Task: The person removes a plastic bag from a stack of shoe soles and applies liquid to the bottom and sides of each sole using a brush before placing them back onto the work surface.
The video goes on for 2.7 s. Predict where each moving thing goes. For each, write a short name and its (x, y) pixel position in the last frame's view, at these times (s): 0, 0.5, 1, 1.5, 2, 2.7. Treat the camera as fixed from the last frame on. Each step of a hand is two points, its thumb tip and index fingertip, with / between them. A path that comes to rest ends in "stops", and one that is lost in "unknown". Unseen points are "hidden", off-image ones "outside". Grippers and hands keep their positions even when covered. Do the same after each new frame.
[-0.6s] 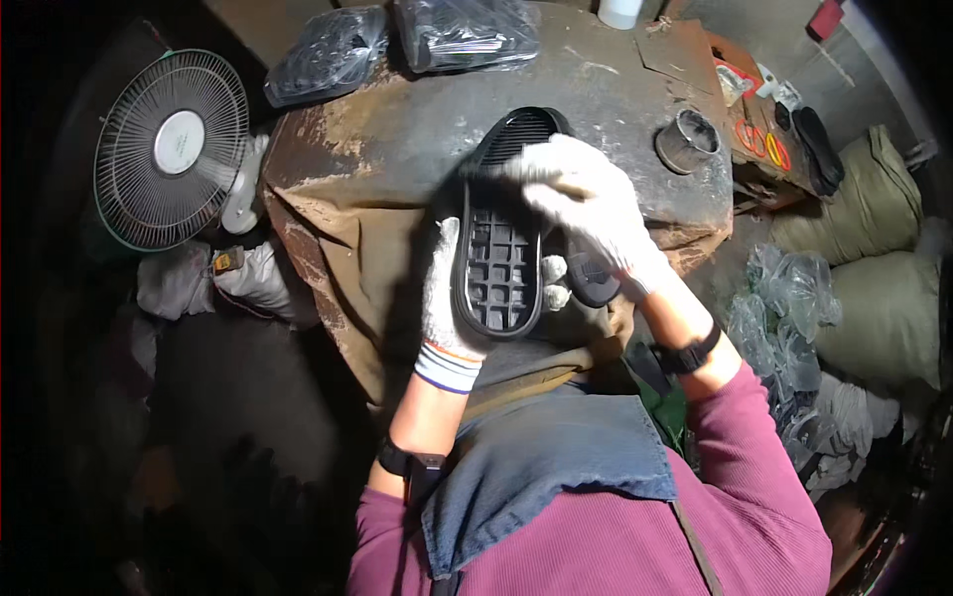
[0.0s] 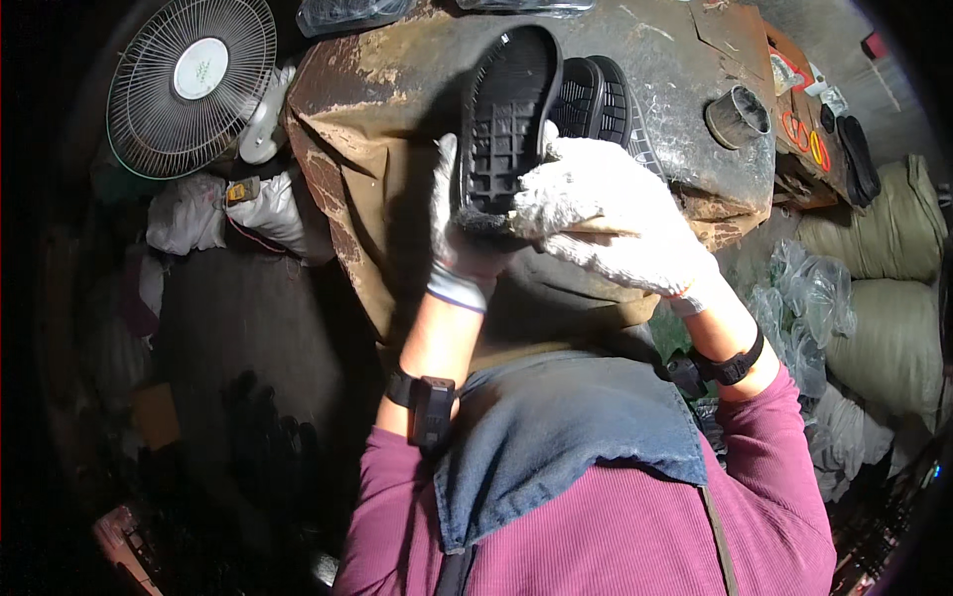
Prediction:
black rubber shoe sole: (508, 130) (501, 104) (525, 206) hidden hidden hidden
wooden-handled brush: (548, 228) (539, 203) (630, 87) (488, 48) (552, 33) (765, 113)
black rubber shoe sole: (573, 107) (573, 107) (573, 107) (573, 107) (573, 107) (547, 78)
left hand: (439, 146)/(515, 117) (439, 133)/(495, 125) (500, 229)/(528, 233) (376, 595)/(350, 573) (376, 264)/(364, 246) (526, 137)/(519, 65)
right hand: (551, 238)/(539, 207) (537, 214)/(531, 194) (625, 95)/(617, 81) (542, 37)/(500, 28) (639, 57)/(615, 30) (769, 113)/(768, 108)

